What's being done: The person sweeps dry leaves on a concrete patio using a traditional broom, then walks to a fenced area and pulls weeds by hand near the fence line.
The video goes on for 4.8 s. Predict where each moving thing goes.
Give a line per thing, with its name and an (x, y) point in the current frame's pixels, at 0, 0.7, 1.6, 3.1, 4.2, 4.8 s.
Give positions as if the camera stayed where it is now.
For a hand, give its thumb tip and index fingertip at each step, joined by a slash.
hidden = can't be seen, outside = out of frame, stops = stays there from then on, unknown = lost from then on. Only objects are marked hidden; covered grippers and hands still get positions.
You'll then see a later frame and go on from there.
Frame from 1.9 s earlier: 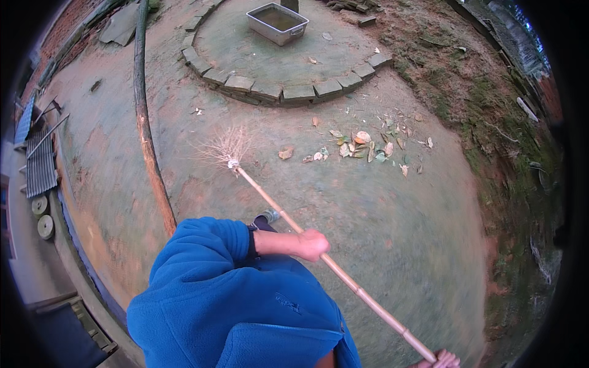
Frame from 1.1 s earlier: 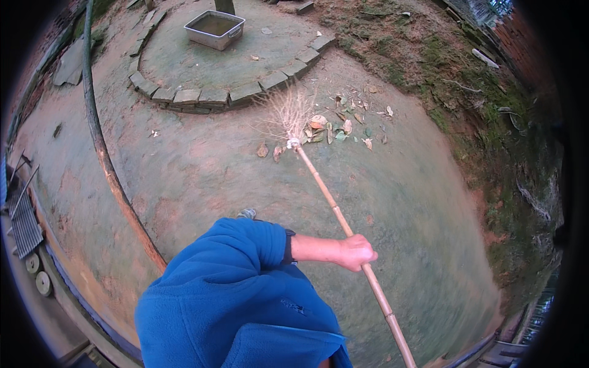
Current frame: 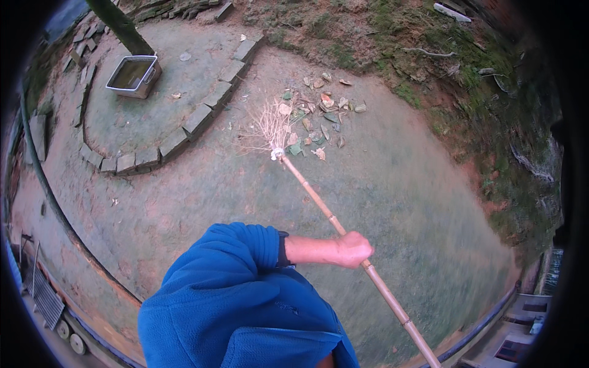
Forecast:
bamboo twig broom: (327, 212) (337, 151) (256, 131) (201, 102) (151, 122) (228, 46)
pile of dry leaves: (318, 115) (316, 93) (323, 113) stops
left hand: (359, 261)/(361, 256) (333, 159)/(333, 154) (298, 192)/(300, 187) (248, 149)/(251, 143) (160, 133)/(157, 130) (260, 77)/(261, 71)
right hand: outside (464, 259)/(451, 263) unknown

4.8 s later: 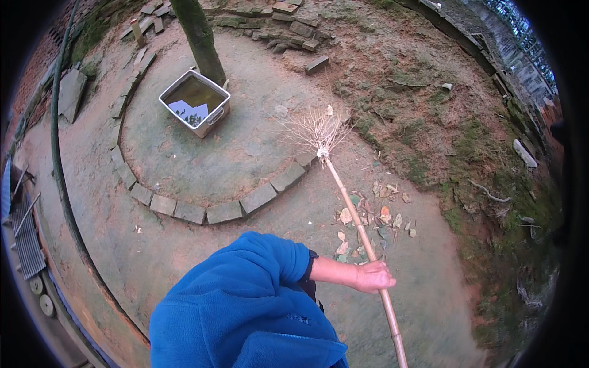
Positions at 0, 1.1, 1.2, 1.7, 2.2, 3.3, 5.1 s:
bamboo twig broom: (358, 223) (288, 66) (278, 57) (270, 34) (288, 30) outside outside
left hand: (375, 282)/(379, 276) (295, 86)/(295, 85) (285, 74)/(286, 73) (260, 43)/(258, 42) (272, 25)/(269, 24) outside (257, 13)/(256, 14)
right hand: outside (374, 170)/(375, 170) (365, 151)/(366, 152) (319, 38)/(320, 38) (321, 12)/(326, 16) outside outside

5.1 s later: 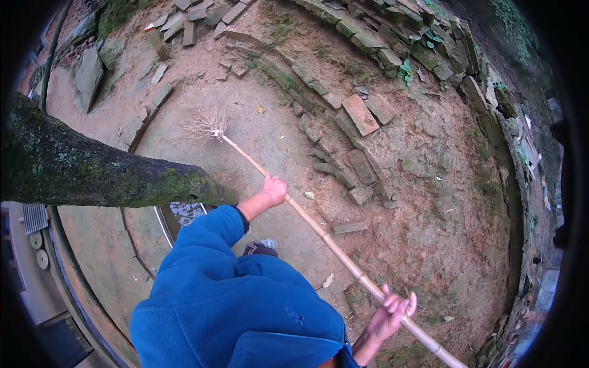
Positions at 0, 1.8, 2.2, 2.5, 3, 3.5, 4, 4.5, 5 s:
bamboo twig broom: (299, 210) (276, 342) (272, 363) (286, 314) (299, 298) (361, 277) (322, 249) (335, 253) (325, 250)
left hand: (283, 196)/(282, 194) (266, 339)/(266, 338) outside (266, 351)/(268, 348) (303, 291)/(300, 286) (358, 285)/(359, 282) (321, 250)/(322, 249) (322, 265)/(323, 265) (316, 264)/(318, 264)
right hand: (405, 306)/(415, 294) outside unknown

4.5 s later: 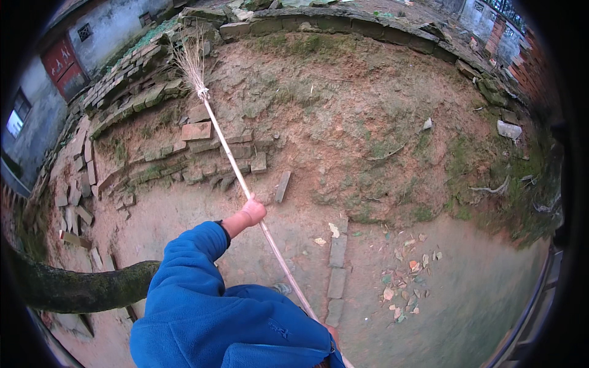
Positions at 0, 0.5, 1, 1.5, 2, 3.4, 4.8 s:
bamboo twig broom: (251, 201) (236, 205) (234, 215) (258, 214) (244, 205) (312, 280) (266, 320)
left hand: (256, 217)/(256, 216) (244, 219)/(245, 218) (257, 263)/(258, 261) (281, 286)/(282, 283) (251, 227)/(251, 223) outside (264, 306)/(258, 303)
right hand: (320, 329)/(318, 327) (313, 329)/(312, 325) (318, 352)/(320, 349) (318, 358)/(320, 359) (315, 349)/(314, 350) outside outside

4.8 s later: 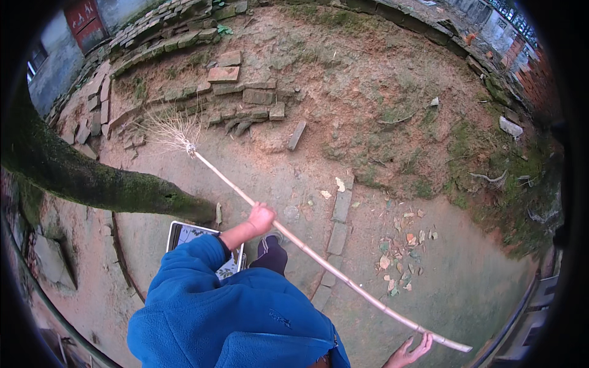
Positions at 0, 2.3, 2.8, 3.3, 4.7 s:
bamboo twig broom: (281, 227) (341, 280) (333, 273) (371, 296) (364, 301)
left hand: (275, 223)/(270, 220) (356, 326)/(361, 324) (346, 308)/(352, 303) (368, 291)/(370, 289) (362, 351)/(363, 349)

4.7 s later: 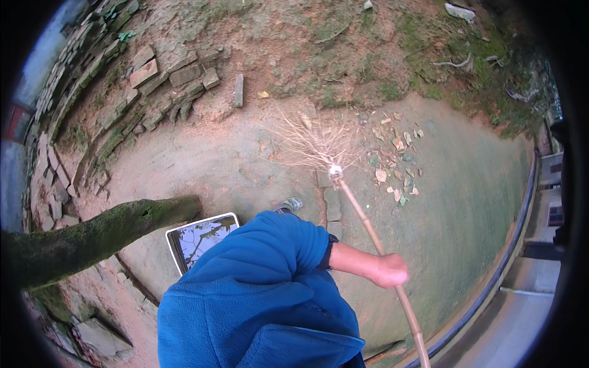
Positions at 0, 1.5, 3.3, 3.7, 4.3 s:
bamboo twig broom: (370, 230) (362, 221) (353, 214) (341, 207) (201, 157)
left hand: (391, 282)/(391, 280) (379, 266)/(386, 261) (364, 236)/(367, 234) (372, 262)/(372, 257) (222, 162)/(217, 161)

